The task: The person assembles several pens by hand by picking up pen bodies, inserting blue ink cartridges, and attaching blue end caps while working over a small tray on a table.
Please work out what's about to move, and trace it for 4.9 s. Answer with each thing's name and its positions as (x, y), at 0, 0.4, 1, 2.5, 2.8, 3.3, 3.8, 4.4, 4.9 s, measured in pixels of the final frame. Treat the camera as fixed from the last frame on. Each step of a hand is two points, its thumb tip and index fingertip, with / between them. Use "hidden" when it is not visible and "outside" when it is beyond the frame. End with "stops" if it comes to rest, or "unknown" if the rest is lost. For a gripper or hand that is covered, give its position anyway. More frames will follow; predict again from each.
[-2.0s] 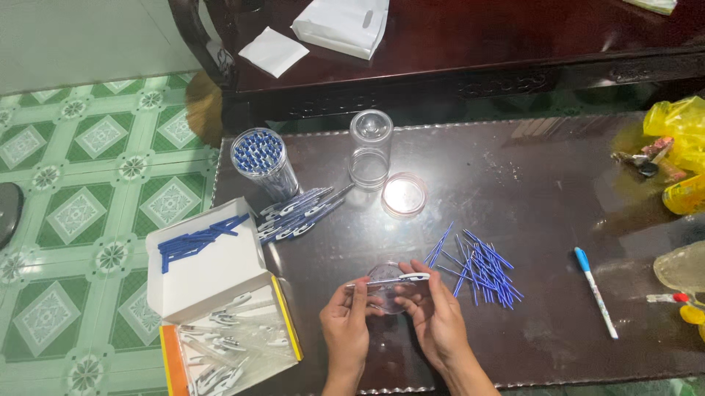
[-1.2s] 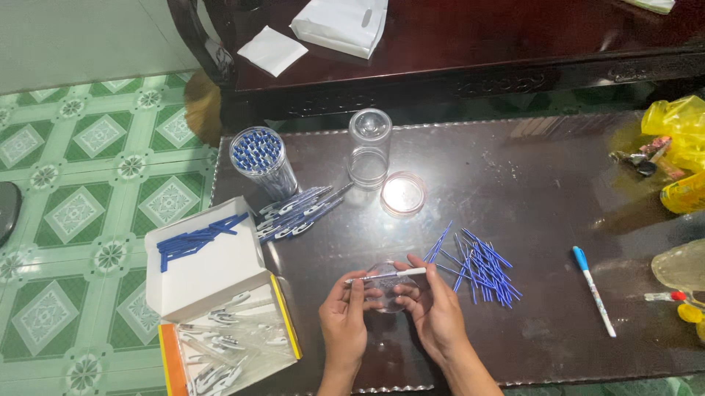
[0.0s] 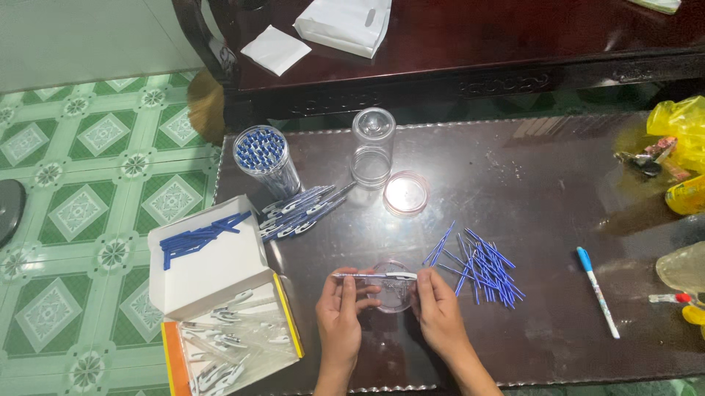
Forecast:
clear pen with white clip: (376, 275) (367, 275) (355, 273) (339, 281) (342, 282) (324, 280) (375, 295) (287, 295) hidden
thin blue ink refill: hidden hidden hidden hidden (394, 287) (416, 270) (484, 260) hidden hidden
blue pen end piece: hidden hidden (403, 272) (409, 278) (431, 280) (469, 284) (513, 282) (522, 283) hidden
left hand: (348, 277)/(357, 275) (340, 273)/(349, 273) (320, 274)/(329, 274) (340, 281)/(333, 273) (345, 282)/(340, 273) (337, 276)/(329, 266) (389, 288)/(397, 277) (304, 300)/(315, 305) (274, 359)/(264, 332)
right hand: (420, 274)/(415, 296) (412, 279)/(406, 294) (411, 275)/(406, 278) (416, 278)/(410, 273) (407, 280)/(398, 285) (447, 276)/(443, 275) (491, 266)/(487, 263) (501, 263)/(505, 259) (350, 275)/(339, 270)

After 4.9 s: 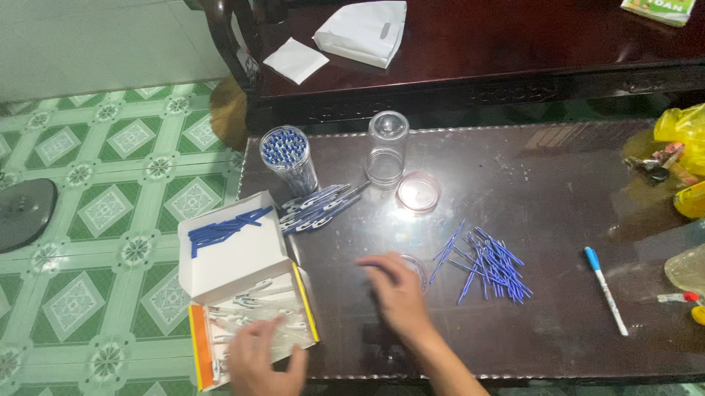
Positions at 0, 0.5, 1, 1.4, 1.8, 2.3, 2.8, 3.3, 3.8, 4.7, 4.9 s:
clear pen with white clip: hidden hidden (377, 249) (400, 271) (394, 267) (383, 270) (375, 269) (360, 267) (360, 266) (358, 266) (376, 281)
blue pen end piece: hidden hidden hidden hidden hidden hidden (427, 270) (466, 267) (468, 275) (473, 291) (471, 290)
left hand: (295, 346)/(286, 319) (373, 345)/(373, 337) (366, 278)/(367, 261) (377, 270)/(385, 269) (366, 262)/(373, 269) (359, 263)/(364, 271) (372, 267)/(363, 267) (351, 262)/(349, 265) (350, 260)/(350, 260) (365, 263)/(365, 258) (388, 270)/(396, 265)
right hand: (369, 268)/(358, 263) (320, 231)/(315, 223) (414, 240)/(416, 240) (445, 268)/(440, 272) (440, 269)/(432, 269) (428, 277)/(422, 275) (445, 270)/(439, 268) (486, 265)/(478, 264) (437, 268)/(439, 272) (451, 274)/(443, 269) (450, 271)/(442, 269)

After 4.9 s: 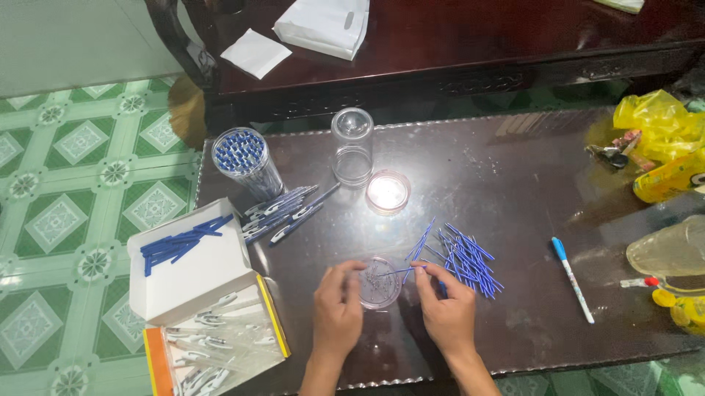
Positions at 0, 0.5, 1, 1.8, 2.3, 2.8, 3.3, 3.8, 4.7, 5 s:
clear pen with white clip: (291, 227) (291, 227) (291, 227) (291, 227) (291, 227) (328, 246) (365, 265) (370, 273) (323, 276) (353, 283)
thin blue ink refill: (397, 271) (461, 254) (381, 276) hidden hidden hidden hidden hidden hidden hidden
thin blue ink refill: hidden hidden hidden hidden hidden hidden hidden hidden (403, 266) (418, 262)
blue pen end piece: (442, 288) (497, 278) hidden hidden hidden hidden hidden hidden hidden hidden
left hand: (357, 274)/(365, 268) (376, 289)/(378, 273) (362, 273)/(366, 272) (261, 323)/(269, 312) (282, 362)/(275, 342) (381, 372)/(369, 370) (350, 275)/(353, 256) (356, 267)/(366, 271) (316, 271)/(318, 268) (359, 279)/(372, 274)
right hand: (420, 271)/(412, 268) (477, 256)/(466, 251) (397, 284)/(401, 291) (472, 280)/(465, 282) (256, 290)/(250, 281) (285, 247)/(290, 245) (397, 258)/(397, 251) (414, 269)/(400, 262) (464, 258)/(450, 258) (478, 260)/(464, 257)

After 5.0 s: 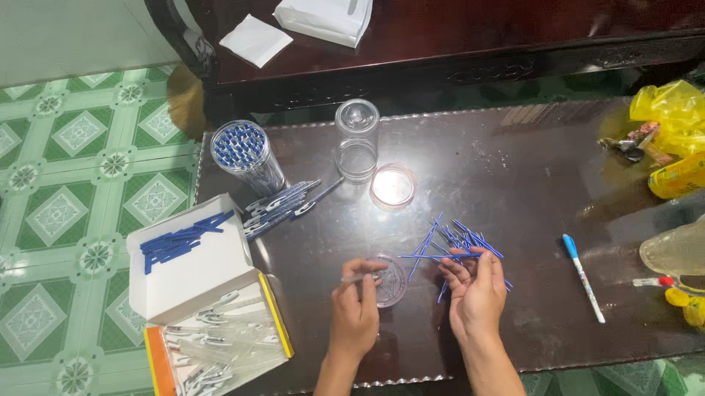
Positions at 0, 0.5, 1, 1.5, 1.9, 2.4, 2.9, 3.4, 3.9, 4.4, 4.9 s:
clear pen with white clip: (359, 277) (356, 284) (375, 297) hidden hidden hidden hidden hidden hidden hidden hidden
clear pen with white clip: (319, 197) (319, 197) (319, 197) (319, 197) (319, 197) (319, 197) (319, 197) (325, 199) (354, 270) (355, 269) (329, 268)
thin blue ink refill: (425, 256) (407, 262) (387, 283) (308, 280) (377, 283) hidden hidden hidden hidden hidden hidden
blue pen end piece: (465, 255) (446, 265) (413, 280) (433, 283) (404, 309) (476, 274) hidden hidden hidden hidden hidden
blue pen end piece: hidden hidden hidden hidden hidden hidden hidden hidden hidden (403, 265) (436, 256)
left hand: (365, 274)/(378, 268) (381, 281)/(381, 302) (398, 288)/(411, 280) (317, 282)/(314, 287) (379, 292)/(378, 299) (289, 293)/(310, 293) (273, 337)/(269, 336) (283, 340)/(288, 345) (343, 276)/(339, 256) (337, 265)/(348, 270) (317, 261)/(322, 263)
right hand: (488, 254)/(473, 251) (466, 265)/(452, 262) (428, 278)/(417, 275) (433, 263)/(420, 264) (383, 309)/(377, 306) (461, 269)/(467, 274) (260, 279)/(259, 274) (312, 225)/(305, 222) (386, 258)/(390, 252) (413, 265)/(402, 266) (456, 255)/(450, 257)

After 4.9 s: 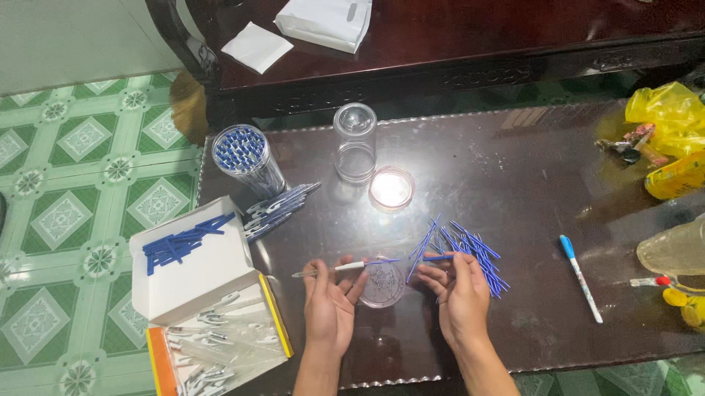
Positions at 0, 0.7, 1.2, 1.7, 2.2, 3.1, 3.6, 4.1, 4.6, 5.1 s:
clear pen with white clip: (329, 270) (327, 270) (350, 275) (327, 278) hidden hidden hidden hidden hidden hidden
clear pen with white clip: hidden hidden hidden hidden hidden (291, 194) (375, 272) (368, 276) (334, 271) (328, 270)
thin blue ink refill: (382, 262) (382, 274) (425, 269) (444, 256) hidden hidden hidden hidden hidden hidden
thin blue ink refill: hidden hidden hidden hidden hidden hidden hidden hidden (395, 265) (432, 260)
blue pen end piece: hidden hidden hidden hidden hidden hidden hidden hidden (434, 263) (471, 259)
left hand: (318, 263)/(323, 265) (323, 263)/(322, 260) (363, 270)/(370, 273) (340, 269)/(348, 264) (240, 314)/(246, 289) (363, 380)/(352, 391) (368, 295)/(356, 270) (352, 272)/(363, 277) (316, 268)/(326, 269) (344, 270)/(322, 259)
right hand: (457, 256)/(451, 258) (397, 277)/(393, 284) (443, 274)/(435, 275) (460, 262)/(451, 257) (467, 275)/(455, 273) (295, 217)/(282, 208) (394, 265)/(402, 258) (415, 267)/(395, 256) (458, 256)/(437, 255) (501, 252)/(477, 251)

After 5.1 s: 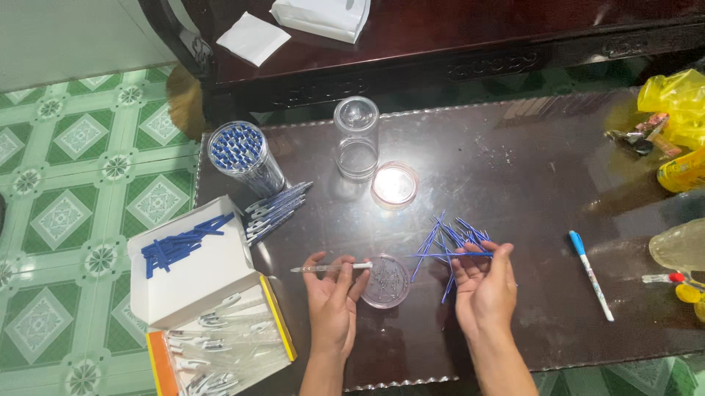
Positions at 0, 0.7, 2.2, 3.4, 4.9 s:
thin blue ink refill: (437, 255) (412, 252) hidden hidden hidden
blue pen end piece: (478, 254) (451, 256) hidden hidden hidden
left hand: (348, 267)/(325, 256) (355, 273)/(349, 267) (257, 346)/(254, 324) (356, 310)/(338, 284) (340, 268)/(353, 273)
right hand: (509, 247)/(484, 245) (478, 249)/(457, 247) (365, 292)/(352, 286) (367, 265)/(374, 248) (413, 265)/(393, 260)

